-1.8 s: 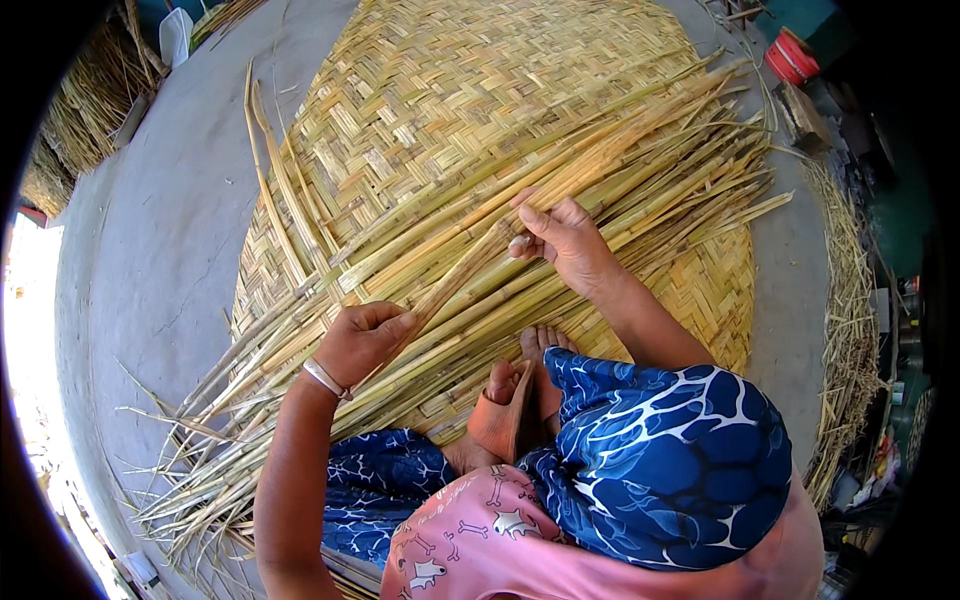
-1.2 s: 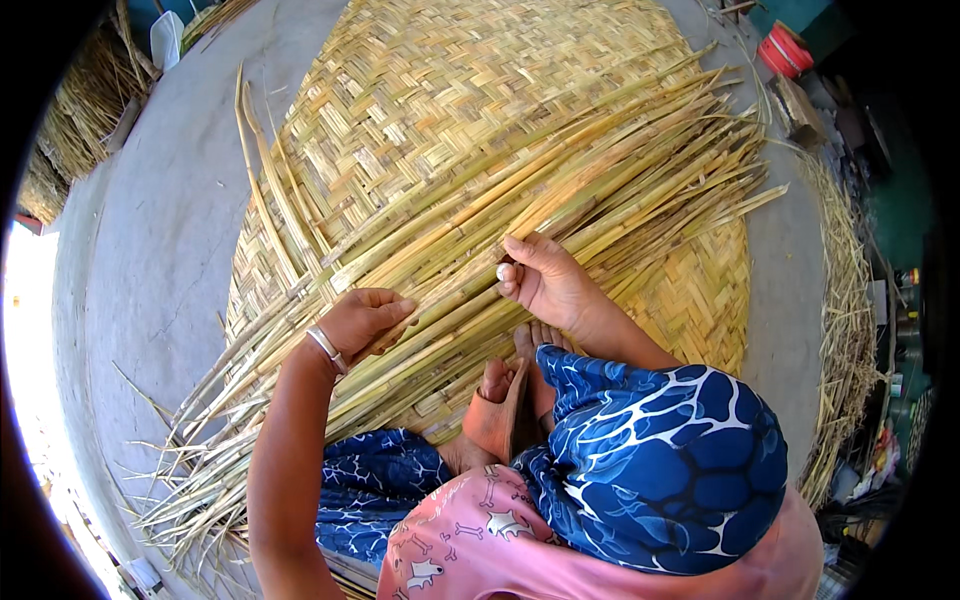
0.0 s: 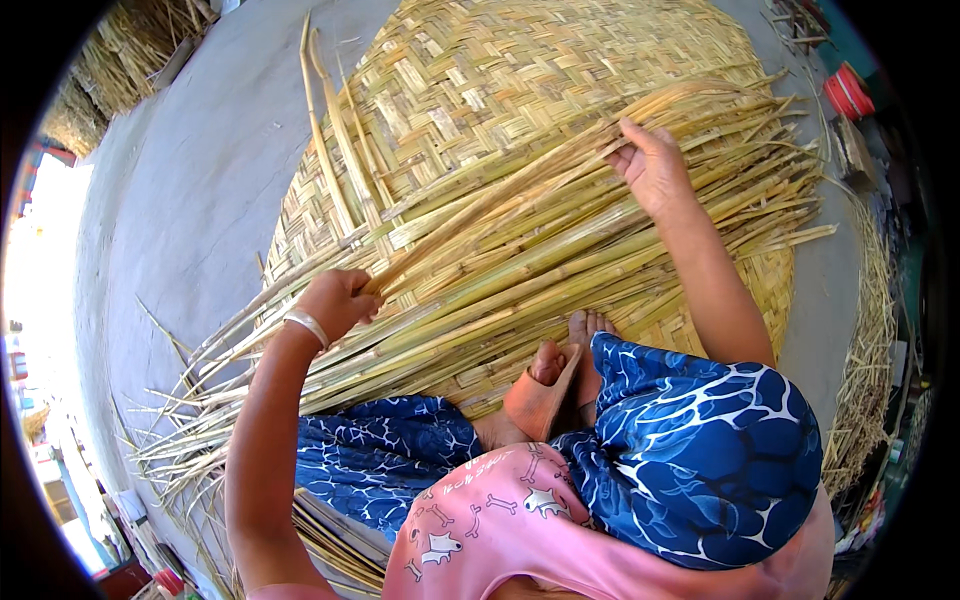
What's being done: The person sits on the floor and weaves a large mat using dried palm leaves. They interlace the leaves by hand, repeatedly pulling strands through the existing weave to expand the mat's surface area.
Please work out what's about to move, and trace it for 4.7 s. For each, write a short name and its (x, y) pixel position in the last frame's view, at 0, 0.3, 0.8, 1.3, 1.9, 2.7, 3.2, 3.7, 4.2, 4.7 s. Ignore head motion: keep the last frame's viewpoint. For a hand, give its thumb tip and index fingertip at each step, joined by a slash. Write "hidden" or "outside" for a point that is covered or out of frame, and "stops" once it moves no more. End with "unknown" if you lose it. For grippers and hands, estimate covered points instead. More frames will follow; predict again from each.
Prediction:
tan dried palm strip: (495, 198) (470, 185) (459, 194) (305, 143) (285, 147) (349, 76) (413, 127) (425, 141) (460, 102) (442, 140)
left hand: (376, 304)/(368, 309) (360, 295)/(356, 298) (394, 313)/(411, 290) (337, 202)/(331, 205) (311, 177)/(318, 174) (314, 181)/(320, 189) (317, 213)/(312, 222) (311, 216)/(304, 226) (313, 221)/(304, 228) (315, 233)/(310, 223)
right hand: (624, 119)/(622, 120) (622, 77)/(618, 80) outside (355, 125)/(375, 104) (347, 103)/(337, 124) outside/(397, 7) (541, 41)/(540, 47) (554, 81)/(557, 90) (524, 54)/(524, 58) (570, 62)/(559, 69)

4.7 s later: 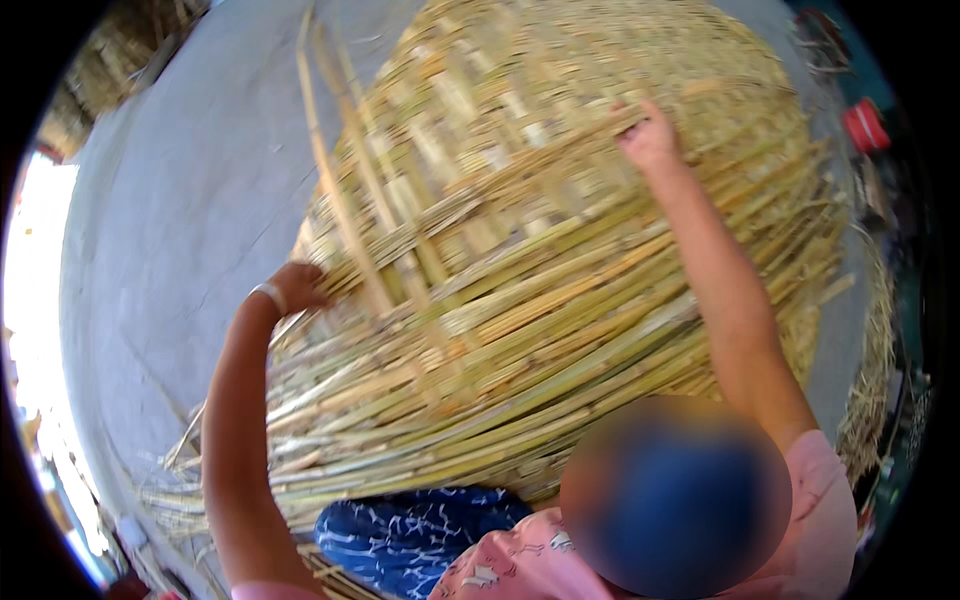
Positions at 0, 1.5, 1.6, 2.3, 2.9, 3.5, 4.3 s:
tan dried palm strip: (487, 190) (429, 195) (429, 193) (419, 202) (447, 179) (441, 143) (526, 171)
left hand: (331, 302)/(320, 284) (310, 277)/(317, 291) (311, 279)/(317, 292) (310, 286)/(305, 286) (343, 248)/(342, 249) (328, 224)/(332, 222) (344, 275)/(330, 275)
right hand: (633, 100)/(617, 103) (560, 124)/(544, 134) (560, 124)/(543, 134) (530, 132)/(516, 144) (597, 109)/(587, 113) (621, 83)/(613, 84) (628, 124)/(622, 123)

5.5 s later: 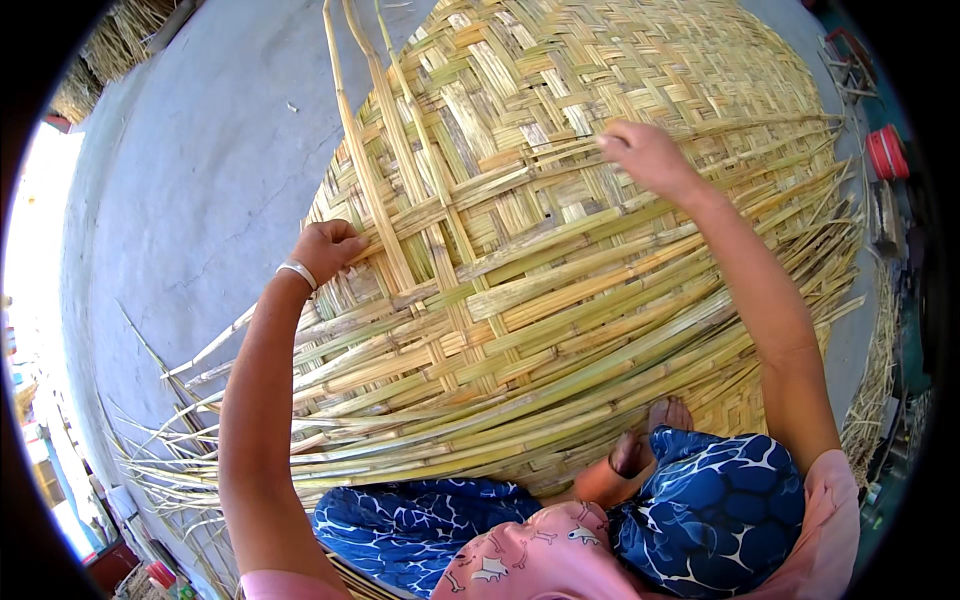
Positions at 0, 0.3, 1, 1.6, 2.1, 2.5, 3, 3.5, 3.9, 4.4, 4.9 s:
tan dried palm strip: (495, 180) (470, 189) (474, 244) (480, 245) (469, 255) (459, 256) (463, 259) (507, 285) stops
green-yellow dried palm strip: hidden hidden hidden hidden hidden hidden hidden hidden (552, 399) (675, 341) (764, 152)
left hand: (366, 240)/(360, 248) (369, 233)/(364, 239) (384, 278)/(375, 276) (450, 286)/(421, 249) (454, 278)/(419, 246) (453, 275)/(417, 242) (453, 274)/(426, 246) (453, 309)/(427, 280) (473, 405)/(466, 398) (452, 423)/(442, 429) (760, 467)/(760, 367)
right hand: (600, 139)/(603, 146) (489, 173)/(497, 162) (504, 229)/(515, 219) (499, 223)/(508, 216) (499, 242)/(491, 236) (493, 260)/(473, 249) (497, 253)/(476, 238) (528, 286)/(500, 267) (597, 413)/(588, 397) (727, 320)/(708, 309) (620, 420)/(632, 384)

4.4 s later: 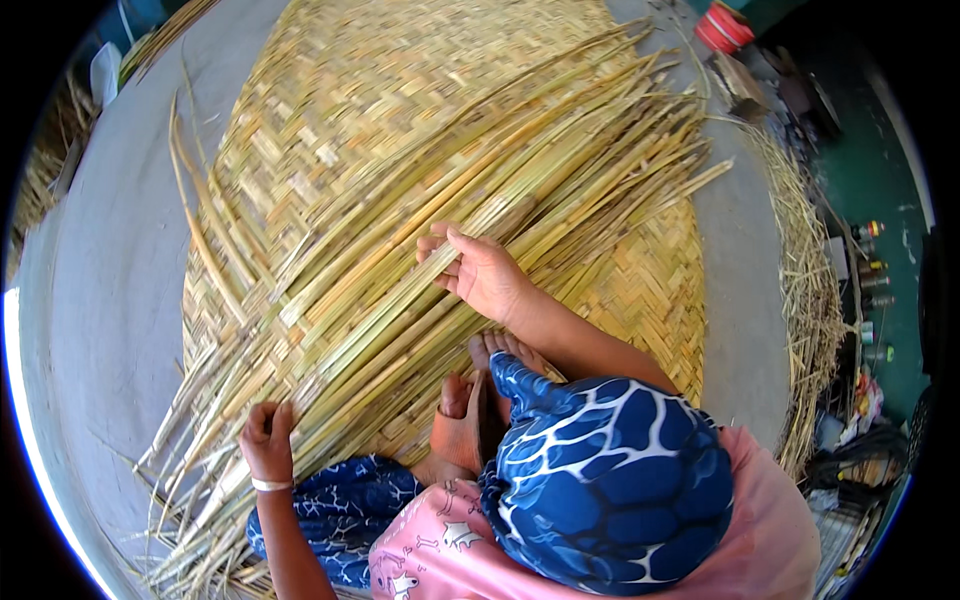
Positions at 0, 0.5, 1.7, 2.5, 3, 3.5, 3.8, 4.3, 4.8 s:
green-yellow dried palm strip: (420, 277) (261, 131) (390, 310) (447, 234) (405, 202) (414, 191) (326, 243) (287, 222) (289, 235)
left hand: (284, 406)/(282, 415) (376, 315)/(295, 239) (279, 405)/(287, 360) (251, 427)/(249, 396) (231, 436)/(236, 413) (234, 391)/(236, 369) (221, 355)/(226, 334) (225, 251)/(231, 257) (234, 244)/(233, 246)
right hand: (451, 236)/(434, 238) (357, 350)/(341, 316) unknown

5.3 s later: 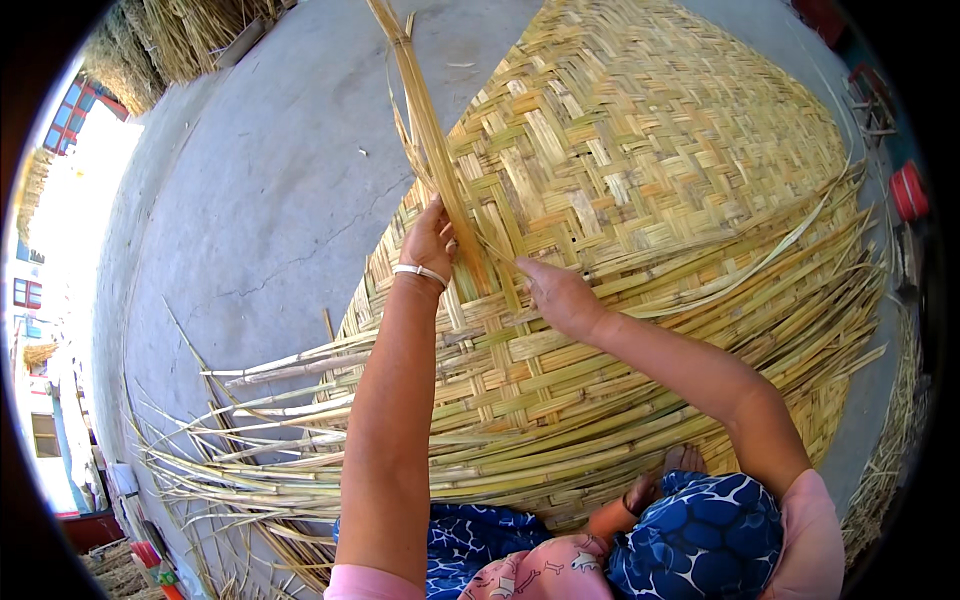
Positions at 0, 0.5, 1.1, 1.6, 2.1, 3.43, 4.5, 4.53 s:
green-yellow dried palm strip: (518, 265) (523, 242) (518, 240) (535, 232) (548, 230) (554, 258) (509, 256) (510, 250)
left hand: (435, 193)/(451, 200) (400, 224)/(400, 218) (412, 277)/(409, 271) (472, 285)/(438, 259) (476, 285)/(447, 264) (469, 292)/(450, 289) (469, 310)/(449, 291) (476, 329)/(459, 312)
right hand: (533, 280)/(521, 259) (535, 250)/(537, 256) (523, 237)/(546, 236) (527, 236)/(545, 230) (551, 228)/(577, 221) (569, 258)/(590, 253) (537, 307)/(516, 284) (541, 311)/(522, 286)

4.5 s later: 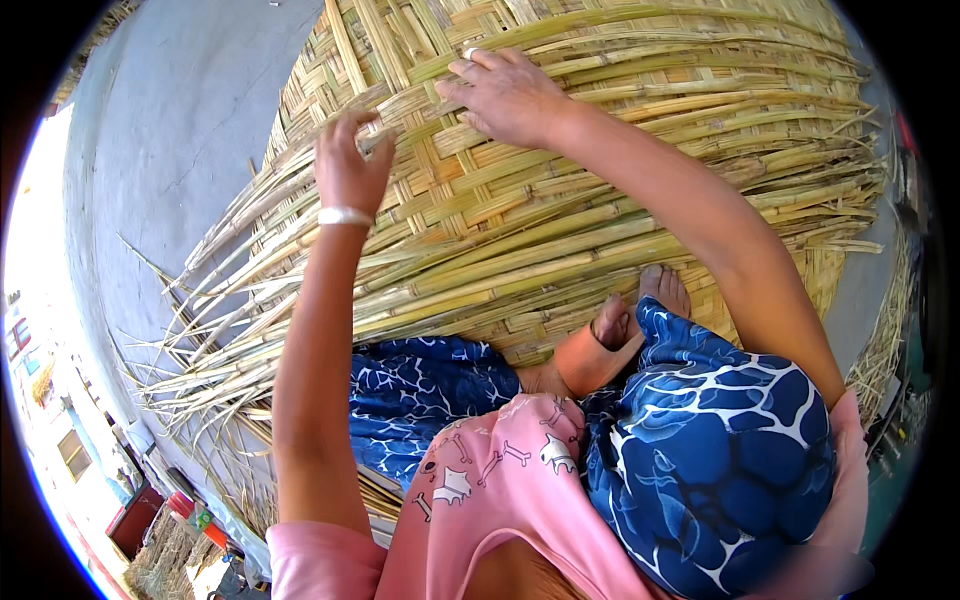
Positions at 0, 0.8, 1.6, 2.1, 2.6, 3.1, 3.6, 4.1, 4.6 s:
long olive dried palm strip: hidden (562, 269) (373, 155) (284, 37) (191, 102) outside (449, 148) (579, 114) (374, 23)
left hand: (390, 135)/(370, 121) (427, 292)/(410, 292) (173, 278)/(174, 270) unknown
right hand: (466, 105)/(439, 81) (632, 252)/(599, 258) (789, 135)/(773, 127) (757, 116)/(743, 115) (761, 116)/(748, 112) (757, 116)/(743, 109) (748, 126)/(730, 114) (731, 44)/(714, 42) (169, 54)/(201, 39)

